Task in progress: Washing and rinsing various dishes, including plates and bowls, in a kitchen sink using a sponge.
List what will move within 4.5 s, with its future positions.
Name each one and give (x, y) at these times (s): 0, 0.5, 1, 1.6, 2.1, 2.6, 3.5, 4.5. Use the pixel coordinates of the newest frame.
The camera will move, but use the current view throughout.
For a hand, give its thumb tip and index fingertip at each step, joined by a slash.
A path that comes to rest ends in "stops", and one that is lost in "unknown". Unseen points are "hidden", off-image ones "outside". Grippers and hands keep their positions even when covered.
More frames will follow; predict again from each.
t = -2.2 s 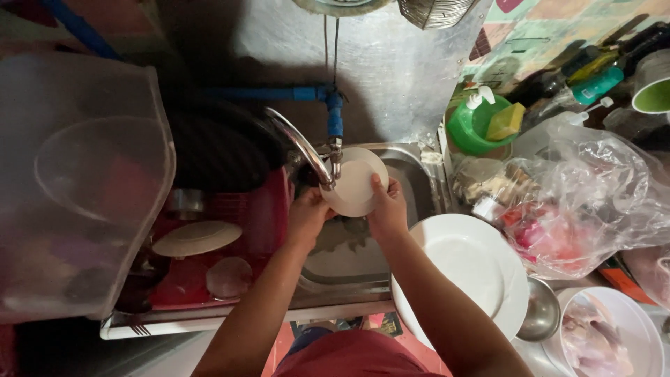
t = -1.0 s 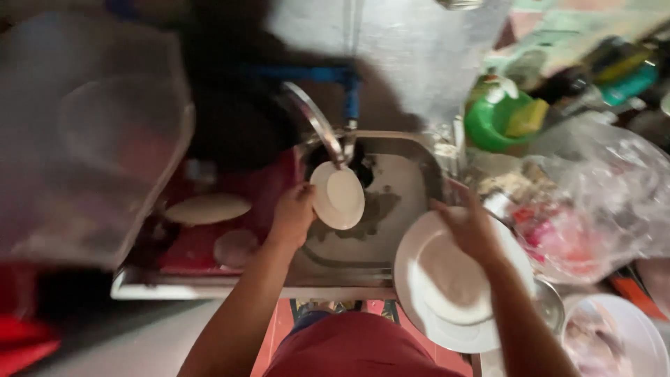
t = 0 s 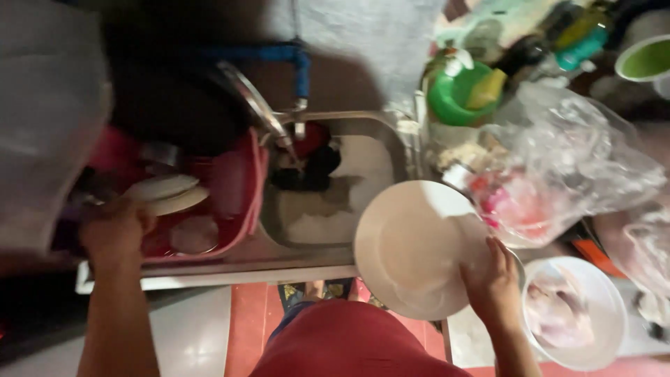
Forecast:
large white plate: (424, 249) (424, 249) (423, 248) (427, 252) (432, 258) (410, 246) (334, 170) (315, 185)
left hand: (142, 212)/(131, 209) (374, 220)/(365, 207) (381, 218)/(369, 200) (375, 212)/(370, 204) (340, 181)/(344, 194) (267, 134)/(282, 131) (278, 143)/(281, 154) (266, 159)/(272, 175)
right hand: (465, 267)/(491, 239) (469, 264)/(483, 263) (465, 266)/(487, 266) (480, 264)/(477, 276) (502, 265)/(497, 255) (478, 269)/(473, 244) (395, 155)/(398, 159) (271, 162)/(282, 131)

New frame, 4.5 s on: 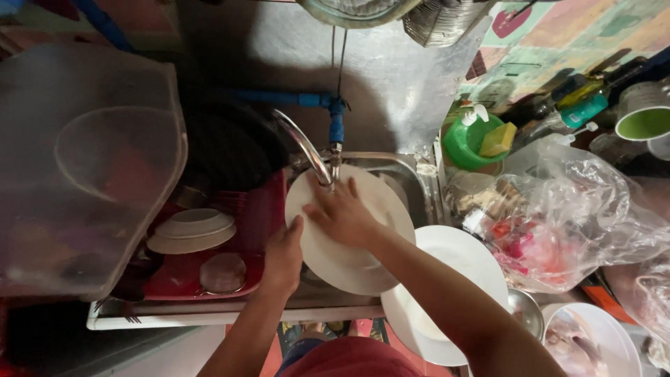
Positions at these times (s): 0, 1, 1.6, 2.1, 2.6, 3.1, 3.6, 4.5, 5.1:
large white plate: (350, 229) (340, 206) (341, 199) (354, 223) (363, 197) (342, 195) (348, 217) (340, 195) (361, 215)
left hand: (312, 206)/(309, 218) (293, 210)/(293, 208) (304, 196)/(292, 197) (296, 213)/(293, 221) (300, 204)/(308, 208) (296, 201)/(298, 203) (300, 210)/(302, 221) (297, 209)/(298, 206) (312, 212)/(310, 213)
right hand: (307, 205)/(315, 174) (395, 204)/(404, 186) (411, 201)/(395, 195) (416, 199)/(410, 190) (416, 188)/(423, 180) (380, 185)/(394, 178) (399, 202)/(402, 195) (382, 194)/(397, 176) (405, 210)/(407, 203)

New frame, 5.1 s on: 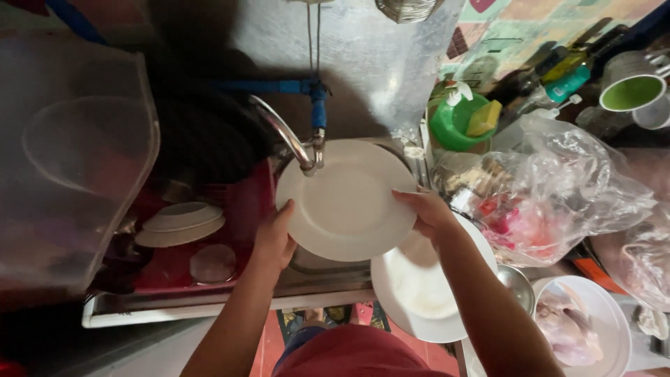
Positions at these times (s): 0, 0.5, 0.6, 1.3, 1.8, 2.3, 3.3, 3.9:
large white plate: (347, 200) (419, 156) (413, 169) (343, 199) (323, 197) (309, 202) (328, 187) (330, 190)
left hand: (296, 199)/(296, 200) (328, 164)/(327, 168) (326, 166)/(334, 172) (290, 199)/(297, 199) (278, 199)/(282, 199) (275, 204)/(278, 205) (293, 173)/(301, 180) (283, 182)/(287, 184)
right hand: (390, 193)/(393, 186) (456, 176)/(454, 170) (459, 197)/(448, 183) (399, 220)/(378, 196) (369, 226)/(368, 188) (312, 171)/(328, 146) (298, 236)/(296, 201) (398, 226)/(379, 229)

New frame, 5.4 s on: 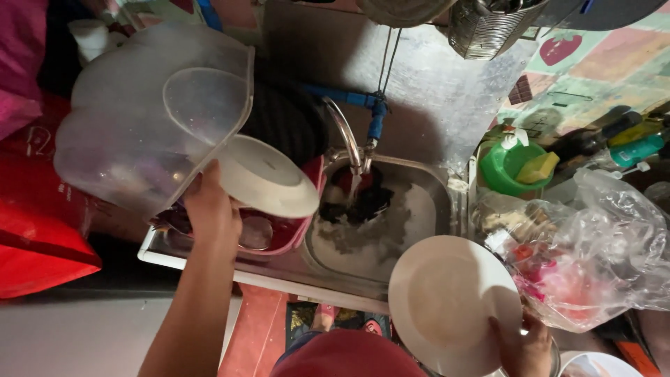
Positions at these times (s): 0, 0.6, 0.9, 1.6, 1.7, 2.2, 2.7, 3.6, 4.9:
large white plate: (262, 176) (252, 129) (251, 131) (243, 130) stops
large white plate: (455, 305) (456, 307) (454, 307) (457, 313) (459, 312) (437, 265) (381, 202) (378, 212) (385, 210)
left hand: (215, 162)/(213, 157) (223, 115)/(219, 113) (253, 155)/(256, 134) (415, 267)/(405, 267) (415, 265)/(408, 264) (394, 221)/(389, 218) (352, 167)/(333, 172) (348, 180)/(338, 192) (336, 173)/(352, 196)
right hand: (494, 319)/(520, 313) (497, 323)/(514, 335) (497, 321)/(503, 338) (506, 332)/(516, 347) (508, 332)/(517, 347) (495, 280)/(498, 289) (407, 208)/(428, 187) (338, 190)/(341, 168) (333, 194)/(342, 170)

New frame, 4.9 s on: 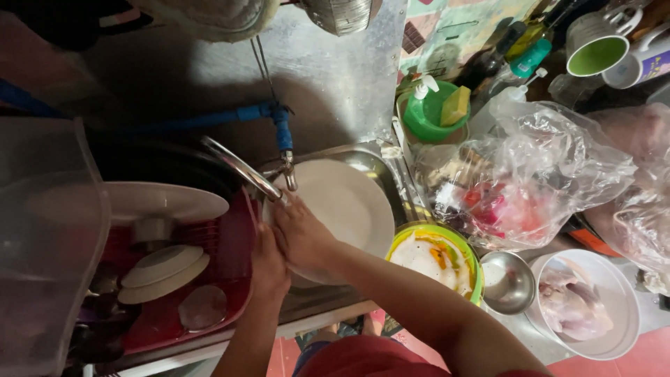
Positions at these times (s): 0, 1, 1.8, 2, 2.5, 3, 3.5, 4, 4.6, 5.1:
large white plate: (329, 221) (332, 212) (318, 204) (324, 206) (324, 211) (299, 231) (325, 246) (341, 237) (322, 206) (301, 214)
left hand: (259, 214)/(288, 226) (264, 205)/(266, 210) (252, 213)/(263, 211) (261, 207)/(264, 215) (258, 211)/(266, 203) (256, 215)/(240, 218) (280, 214)/(278, 207) (294, 194)/(305, 191) (266, 206)/(274, 206) (259, 223)/(267, 222)
right hand: (269, 228)/(268, 197) (286, 224)/(293, 186) (349, 245)/(345, 207) (337, 197)/(347, 160) (275, 250)/(266, 211) (334, 282)/(301, 251) (352, 290)/(355, 297) (386, 238)/(382, 256) (382, 202)/(359, 209) (332, 184)/(348, 171)

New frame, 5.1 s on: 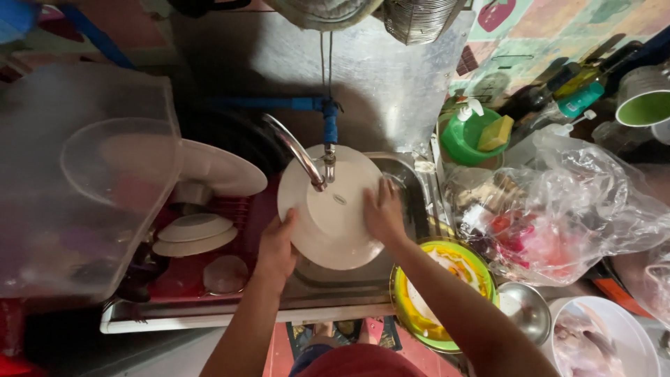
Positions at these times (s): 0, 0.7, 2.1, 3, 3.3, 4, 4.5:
large white plate: (333, 206) (331, 217) (347, 194) (313, 233) (272, 253) (201, 196) (197, 159)
left hand: (294, 206)/(299, 208) (289, 207)/(295, 209) (299, 202)/(308, 193) (270, 231)/(274, 224) (224, 281)/(207, 251) (139, 185)/(135, 182) (158, 169)/(160, 151)
right hand: (367, 183)/(383, 176) (295, 244)/(288, 211) (472, 270)/(483, 255) (471, 308)/(492, 295) (471, 307)/(498, 291) (475, 307)/(497, 296) (480, 309)/(492, 299)

